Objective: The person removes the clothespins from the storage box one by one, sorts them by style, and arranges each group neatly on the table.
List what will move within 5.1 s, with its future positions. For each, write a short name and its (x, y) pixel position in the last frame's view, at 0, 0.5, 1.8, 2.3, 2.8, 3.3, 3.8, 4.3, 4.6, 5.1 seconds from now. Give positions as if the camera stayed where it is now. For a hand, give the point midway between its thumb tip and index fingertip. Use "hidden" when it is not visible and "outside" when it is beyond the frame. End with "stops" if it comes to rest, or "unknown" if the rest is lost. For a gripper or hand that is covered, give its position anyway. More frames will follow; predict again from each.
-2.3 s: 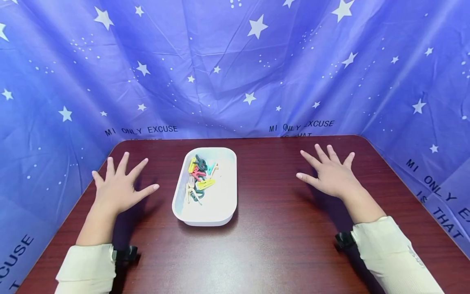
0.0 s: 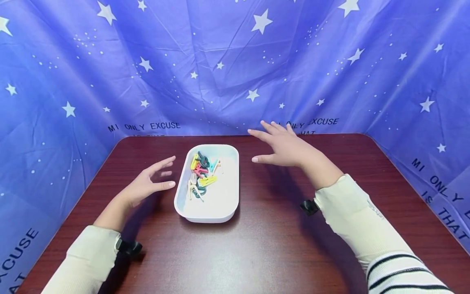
dark green plastic clip: (203, 160) (203, 160) (203, 160) (203, 160) (203, 160) (202, 160) (202, 161) (202, 159) (202, 156) (210, 151)
left hand: (176, 171) (182, 175) (185, 173) stops
right hand: (253, 146) (236, 150) (214, 152) (203, 153) (203, 158) (202, 161) (202, 163) (204, 161) (205, 159) (214, 154)

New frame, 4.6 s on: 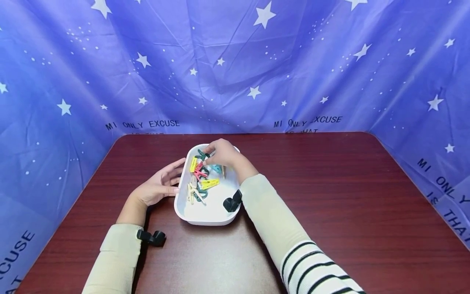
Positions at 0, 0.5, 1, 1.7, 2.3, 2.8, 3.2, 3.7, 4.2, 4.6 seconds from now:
dark green plastic clip: (202, 155) (210, 150) (220, 150) (241, 151) (259, 154) (263, 160) stops
right hand: (205, 158) (214, 154) (224, 153) (244, 155) (262, 157) (267, 162) (268, 161) (264, 152) (250, 152) (244, 149)

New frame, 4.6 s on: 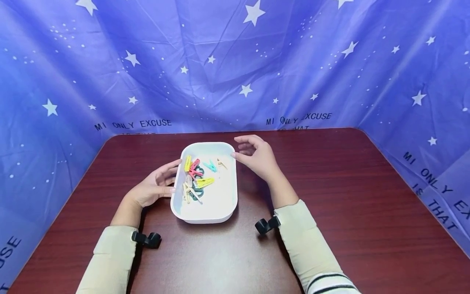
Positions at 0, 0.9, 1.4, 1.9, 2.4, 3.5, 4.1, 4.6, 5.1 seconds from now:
dark green plastic clip: (198, 171) (198, 171) (198, 171) (198, 171) (199, 171) (201, 171) (200, 163) (205, 156) (216, 152)
right hand: (236, 147) (205, 147) (202, 161) (201, 170) (201, 174) (205, 170) (204, 161) (211, 155) (223, 151)

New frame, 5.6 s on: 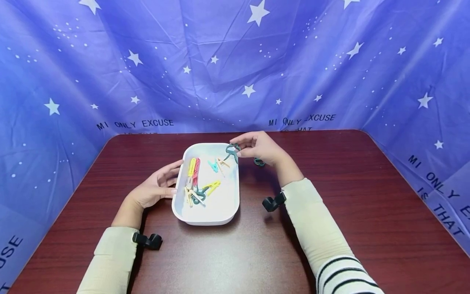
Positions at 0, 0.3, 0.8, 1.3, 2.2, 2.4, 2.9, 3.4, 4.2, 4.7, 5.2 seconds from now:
dark green plastic clip: (231, 152) (239, 150) (254, 150) (267, 151) (277, 157) stops
right hand: (237, 149) (246, 146) (260, 146) (274, 148) (283, 155) (283, 155) (284, 157) (278, 149) (255, 140) (233, 142) (216, 156)

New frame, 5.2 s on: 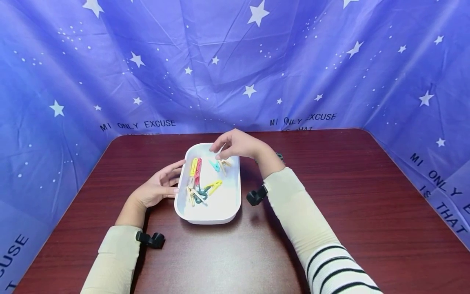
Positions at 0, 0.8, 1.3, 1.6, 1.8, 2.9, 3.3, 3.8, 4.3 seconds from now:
dark green plastic clip: (201, 195) (201, 195) (201, 195) (200, 195) (200, 195) (203, 192) (201, 188) (206, 173) (216, 164)
right hand: (217, 156) (208, 181) (207, 191) (205, 192) (206, 192) (208, 187) (206, 181) (213, 167) (227, 160)

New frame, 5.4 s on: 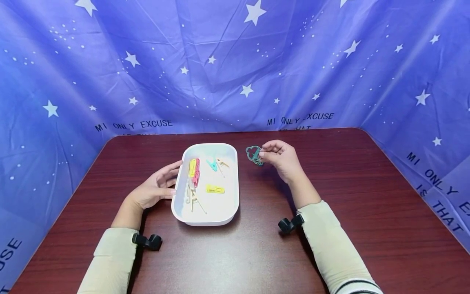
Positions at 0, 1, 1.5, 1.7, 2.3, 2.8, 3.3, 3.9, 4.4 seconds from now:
dark green plastic clip: (254, 153) (289, 149) (290, 154) (290, 156) stops
right hand: (265, 152) (297, 150) (298, 154) (298, 157) (299, 160) (298, 150) (283, 146) (257, 143) (245, 138)

